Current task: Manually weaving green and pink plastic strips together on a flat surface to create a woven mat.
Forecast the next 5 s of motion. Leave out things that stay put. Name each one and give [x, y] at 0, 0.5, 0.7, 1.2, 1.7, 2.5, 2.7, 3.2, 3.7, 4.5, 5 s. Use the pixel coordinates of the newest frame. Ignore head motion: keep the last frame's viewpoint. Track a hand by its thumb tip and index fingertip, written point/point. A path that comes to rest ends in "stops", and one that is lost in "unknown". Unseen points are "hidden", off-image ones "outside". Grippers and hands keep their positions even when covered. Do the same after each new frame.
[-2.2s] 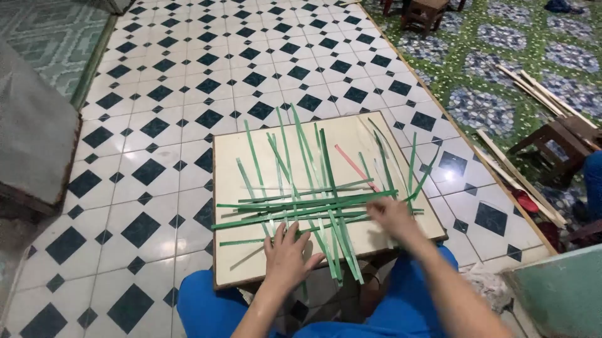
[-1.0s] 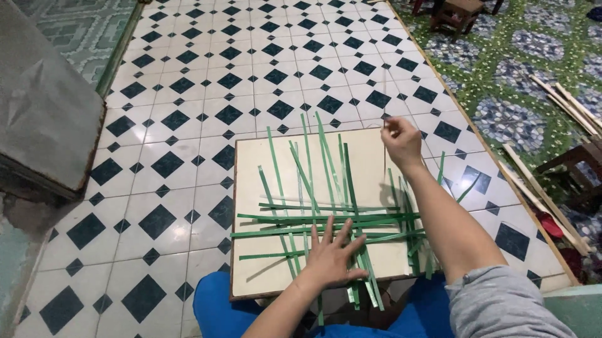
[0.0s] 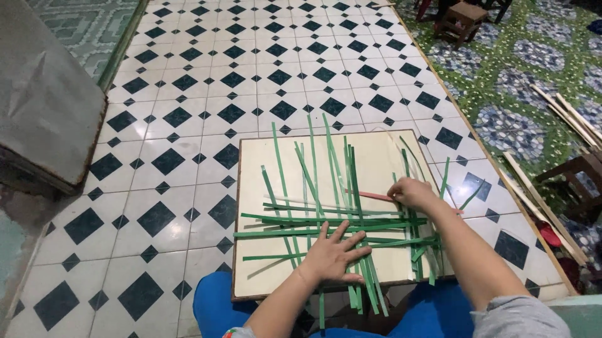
pink plastic strip: [404, 200] [407, 201] [406, 200] [406, 199] [378, 205] [378, 210] [379, 202] [391, 197] [375, 188] [368, 205] [356, 200]
right hand: [393, 196]/[387, 198] [352, 192]/[357, 190] [351, 191]/[359, 190] [362, 181]/[363, 180] [322, 194]/[325, 188] [334, 203]/[335, 202] [327, 185]/[341, 190] [338, 194]/[346, 198] [323, 201]/[326, 197] [313, 193]/[313, 189] [311, 173]/[317, 173]

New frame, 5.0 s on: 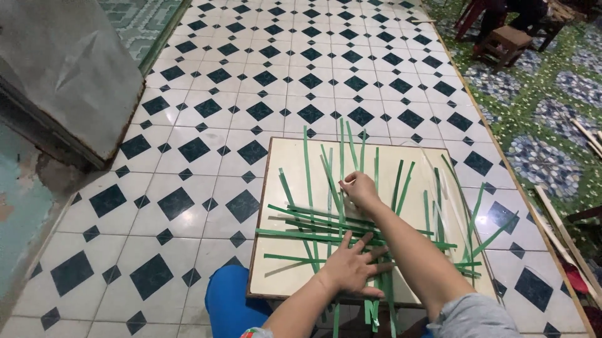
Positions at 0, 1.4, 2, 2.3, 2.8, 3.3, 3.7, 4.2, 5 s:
pink plastic strip: [383, 214] [377, 223] [377, 210] [378, 206] [384, 207] [375, 215] [372, 214] [370, 215] [347, 211]
green plastic strip: [298, 222] [298, 222] [298, 222] [298, 222] [298, 222] [298, 222] [298, 222] [298, 222] [287, 227]
right hand: [339, 181]/[345, 182] [345, 211]/[345, 207] [337, 213]/[337, 218] [336, 202]/[343, 208] [337, 209]/[345, 213] [329, 200]/[326, 199] [320, 210]/[324, 210] [316, 206]/[317, 206] [282, 206]/[278, 203]

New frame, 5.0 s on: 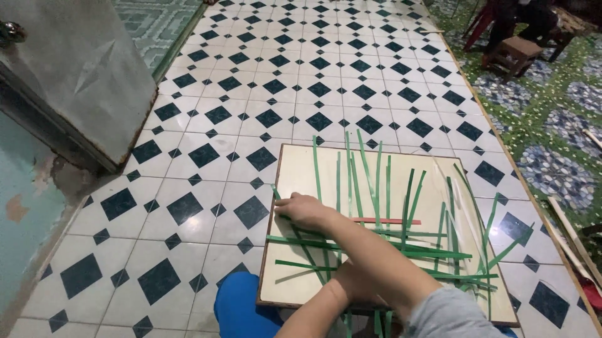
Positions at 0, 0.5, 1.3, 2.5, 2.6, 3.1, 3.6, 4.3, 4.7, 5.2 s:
green plastic strip: [298, 235] [303, 243] [303, 222] [337, 198] [329, 204] [480, 173] [420, 209] [421, 213] [425, 239] [405, 256]
left hand: [401, 299]/[401, 268] [401, 304]/[394, 277] [392, 311]/[391, 284] [399, 306]/[410, 277] [398, 307]/[408, 278] [404, 310]/[412, 277] stops
right hand: [295, 213]/[291, 210] [298, 206]/[299, 207] [295, 193]/[298, 198] [334, 175]/[332, 172] [324, 195]/[323, 183] [476, 171]/[469, 166] [405, 206]/[404, 215] [408, 206]/[408, 213] [415, 249]/[413, 248] [414, 309]/[415, 307]

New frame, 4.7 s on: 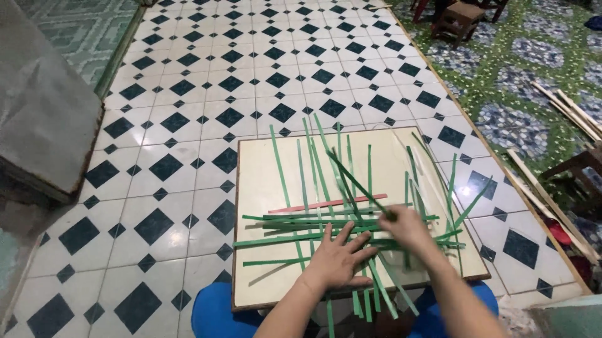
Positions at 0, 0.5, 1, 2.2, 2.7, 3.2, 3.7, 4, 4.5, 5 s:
green plastic strip: [385, 211] [371, 232] [370, 224] stops
green plastic strip: hidden hidden hidden hidden [373, 258] [393, 280] outside outside outside hidden
left hand: [375, 284]/[378, 248] [376, 285]/[380, 251] [376, 284]/[380, 250] [375, 283]/[373, 244] [373, 281]/[375, 245] [375, 277]/[369, 243] [373, 275]/[368, 243] [373, 275]/[369, 244] [372, 275]/[368, 243] [371, 276]/[364, 248]
right hand: [378, 223]/[377, 222] [387, 280]/[388, 279] [380, 288]/[378, 298] [384, 277]/[387, 279] [381, 275]/[377, 255] [386, 314]/[383, 319] outside/[375, 336] outside/[357, 316] outside/[365, 311] [385, 265]/[384, 263]

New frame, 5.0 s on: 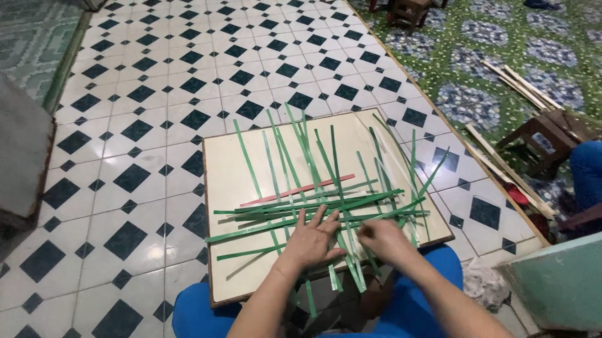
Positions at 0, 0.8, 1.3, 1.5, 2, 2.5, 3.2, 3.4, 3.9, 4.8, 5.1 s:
green plastic strip: [341, 204] [340, 200] [340, 201] [340, 198] [340, 198] [340, 198] [340, 143] [338, 141] [344, 161] [350, 191] [350, 191]
left hand: [347, 252]/[338, 227] [344, 256]/[330, 232] [345, 255]/[331, 231] [347, 253]/[338, 221] [348, 251]/[352, 224] [349, 251]/[351, 227] [348, 251]/[351, 227] [348, 251]/[351, 227] [347, 251]/[352, 229] [347, 252]/[349, 231] [349, 253]/[350, 233]
right hand: [360, 241]/[358, 239] [340, 232]/[341, 225] [342, 230]/[342, 225] [351, 224]/[354, 218] [356, 232]/[360, 227] [348, 196]/[345, 193] [332, 143]/[332, 150] [330, 141]/[331, 156] [329, 157]/[332, 158] [327, 161]/[325, 143] [333, 166]/[325, 150]

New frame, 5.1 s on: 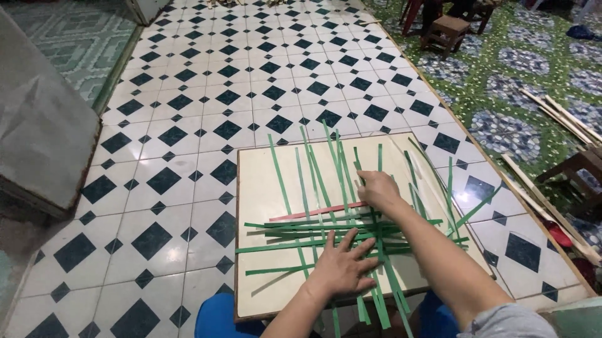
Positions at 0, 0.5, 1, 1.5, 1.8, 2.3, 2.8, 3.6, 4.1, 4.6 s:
green plastic strip: [375, 230] [380, 240] [391, 257] [387, 252] [384, 244] [377, 234] [379, 237] [379, 236] [381, 244] [383, 247]
right hand: [365, 189]/[358, 172] [361, 209]/[359, 192] [430, 300]/[406, 291] outside/[405, 325] [439, 322]/[417, 309] [362, 219]/[354, 212] [366, 213]/[365, 213] [361, 209]/[362, 203] outside [420, 317]/outside

